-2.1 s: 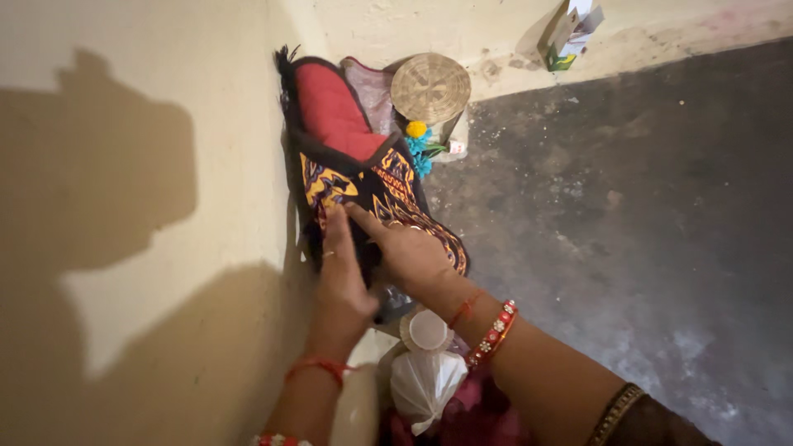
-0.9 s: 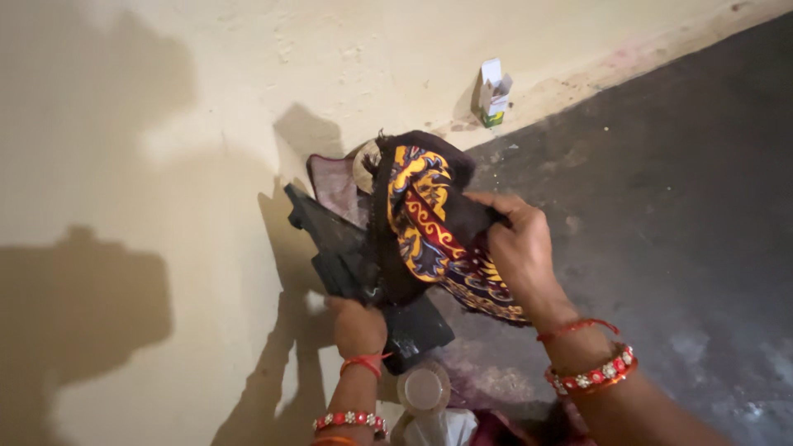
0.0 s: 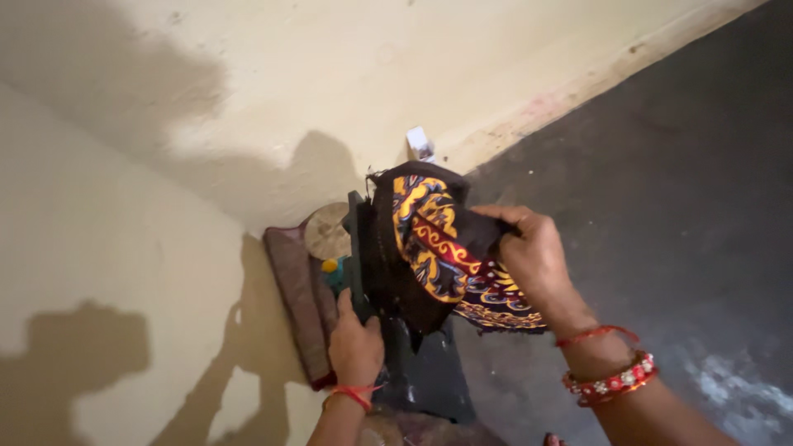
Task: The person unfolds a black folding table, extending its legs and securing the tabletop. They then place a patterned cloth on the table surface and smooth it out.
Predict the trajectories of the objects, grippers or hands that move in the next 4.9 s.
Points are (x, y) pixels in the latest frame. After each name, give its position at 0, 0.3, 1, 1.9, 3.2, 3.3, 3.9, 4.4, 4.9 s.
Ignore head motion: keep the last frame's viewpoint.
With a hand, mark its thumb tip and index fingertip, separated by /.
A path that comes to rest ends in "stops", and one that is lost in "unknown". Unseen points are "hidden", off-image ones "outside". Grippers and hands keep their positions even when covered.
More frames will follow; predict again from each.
black folding table with white flower print: (396, 325) (454, 277) (623, 243) (626, 182) (611, 173) (610, 174) (615, 185) (630, 183) (640, 179)
black, yellow and red patterned fringed cloth: (446, 254) (549, 219) (744, 211) (712, 187) (703, 212) (699, 217) (734, 226) stops
left hand: (373, 317)/(347, 288) (432, 275)/(400, 246) (602, 243)/(573, 206) (615, 173)/(595, 140) (599, 124)/(587, 105) (606, 123)/(593, 104) (626, 104)/(641, 77) (660, 99)/(645, 73) (640, 163)/(618, 121)
right hand: (503, 246)/(478, 217) (616, 217)/(582, 181) outside (772, 192)/(756, 164) (707, 168)/(710, 150) (693, 157)/(696, 138) (607, 173)/(631, 117) (635, 168)/(658, 121) (646, 175)/(661, 136)

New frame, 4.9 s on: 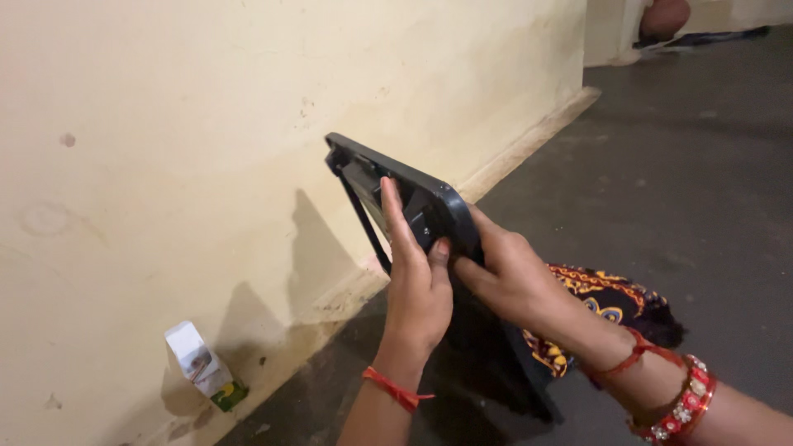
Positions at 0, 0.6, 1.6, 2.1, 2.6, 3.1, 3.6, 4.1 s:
black folding table with white flower print: (452, 266) (442, 267) (452, 261) (459, 249) (448, 255) (429, 256) (412, 259) (409, 259)
left hand: (442, 242)/(383, 181) (445, 256)/(378, 192) (461, 302)/(424, 243) (396, 285)/(401, 253) (365, 275)/(381, 252) (341, 281)/(362, 257) (317, 289)/(343, 256) (343, 273)/(357, 226)
right hand: (458, 259)/(450, 198) (458, 252)/(448, 216) (467, 240)/(459, 208) (473, 241)/(469, 191) (465, 259)/(456, 199) (448, 269)/(434, 206) (427, 289)/(416, 226) (431, 277)/(425, 233)

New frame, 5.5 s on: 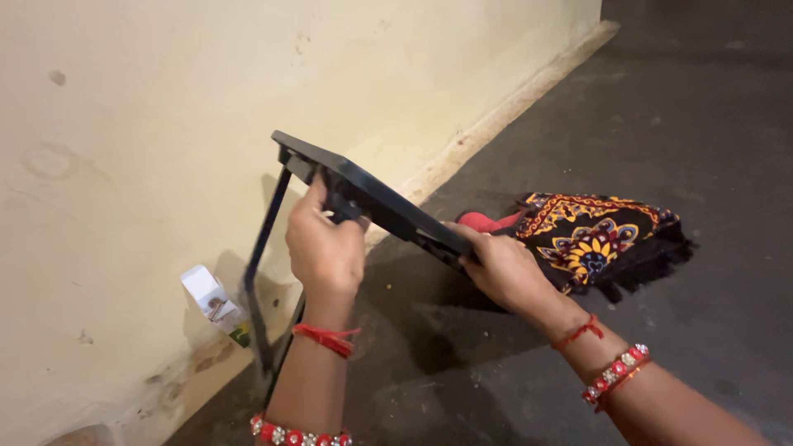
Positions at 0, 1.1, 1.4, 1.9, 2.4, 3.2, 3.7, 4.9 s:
black folding table with white flower print: (403, 223) (493, 257) (488, 259) (492, 258) (482, 255) (450, 249) (433, 248) (443, 247)
left hand: (364, 213)/(328, 168) (339, 270)/(333, 247) (328, 289)/(320, 270) (326, 309)/(321, 300) (319, 289)/(249, 260) (374, 263)/(373, 217) (369, 264)/(358, 217) (389, 216)/(375, 215)
right hand: (465, 257)/(449, 223) (470, 254)/(442, 226) (454, 257)/(425, 239) (438, 269)/(413, 250) (429, 265)/(400, 240) (469, 232)/(435, 205) (469, 264)/(447, 239) (469, 302)/(474, 273)

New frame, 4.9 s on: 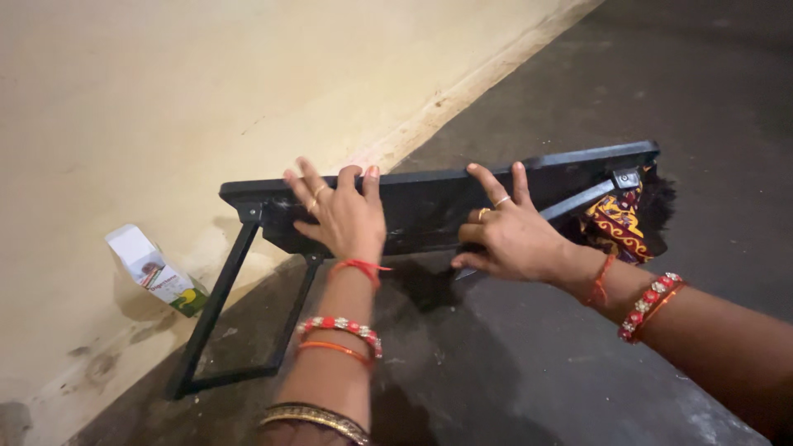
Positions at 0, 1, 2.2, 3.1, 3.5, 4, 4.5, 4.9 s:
black folding table with white flower print: (434, 208) (412, 201) (405, 208) (389, 210) (389, 205) (393, 203) stops
left hand: (376, 171)/(360, 171) (407, 166)/(395, 161) (374, 173)/(373, 164) (368, 175)/(373, 150) (367, 179)/(372, 149) (368, 182)/(372, 150) (372, 190)/(382, 143) (398, 209)/(380, 149)
right hand: (459, 268)/(464, 239) (475, 272)/(474, 257) (580, 311)/(561, 297) (664, 287)/(634, 273) (689, 256)/(652, 245) (698, 238)/(669, 233) (607, 189)/(611, 185) (511, 134)/(519, 149)

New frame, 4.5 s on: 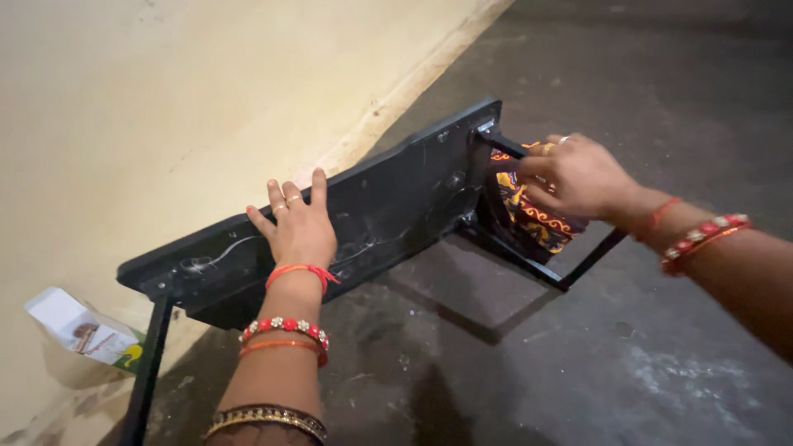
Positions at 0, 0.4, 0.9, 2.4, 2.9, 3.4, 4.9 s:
black folding table with white flower print: (337, 225) (340, 223) (361, 225) (356, 226) (351, 229) (353, 217) (311, 196)
left hand: (311, 216)/(315, 168) (341, 231)/(314, 174) (284, 182)/(248, 273) (239, 193)/(259, 230) (234, 218)/(242, 273) (237, 214)/(255, 229) (195, 259)/(197, 231)
right hand: (527, 187)/(531, 182) (437, 145)/(450, 158) (435, 136)/(450, 164) (423, 128)/(450, 159) (422, 143)/(426, 144) (427, 144)/(427, 149) (408, 165)/(403, 156)

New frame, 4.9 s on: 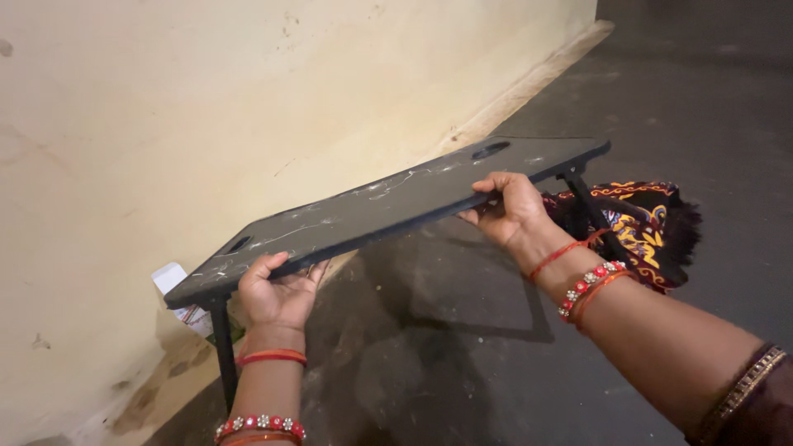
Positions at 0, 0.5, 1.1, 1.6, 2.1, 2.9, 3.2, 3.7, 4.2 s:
black folding table with white flower print: (384, 208) (383, 221) (384, 222) (389, 233) (393, 240) (396, 255) (399, 258) (404, 260) (410, 264)
left hand: (280, 256)/(284, 231) (281, 275)/(285, 251) (288, 278)/(292, 255) (282, 297)/(285, 277) (292, 314)/(292, 291) (311, 342)/(314, 328) (315, 347)/(319, 330) (319, 345)/(327, 342) (336, 373)/(329, 374)
right hand: (481, 185)/(477, 176) (476, 205)/(471, 196) (482, 205)/(479, 198) (483, 229)/(478, 220) (491, 244)/(489, 236) (504, 270)/(492, 255) (506, 273)/(505, 266) (509, 275)/(511, 273) (524, 256)/(535, 265)

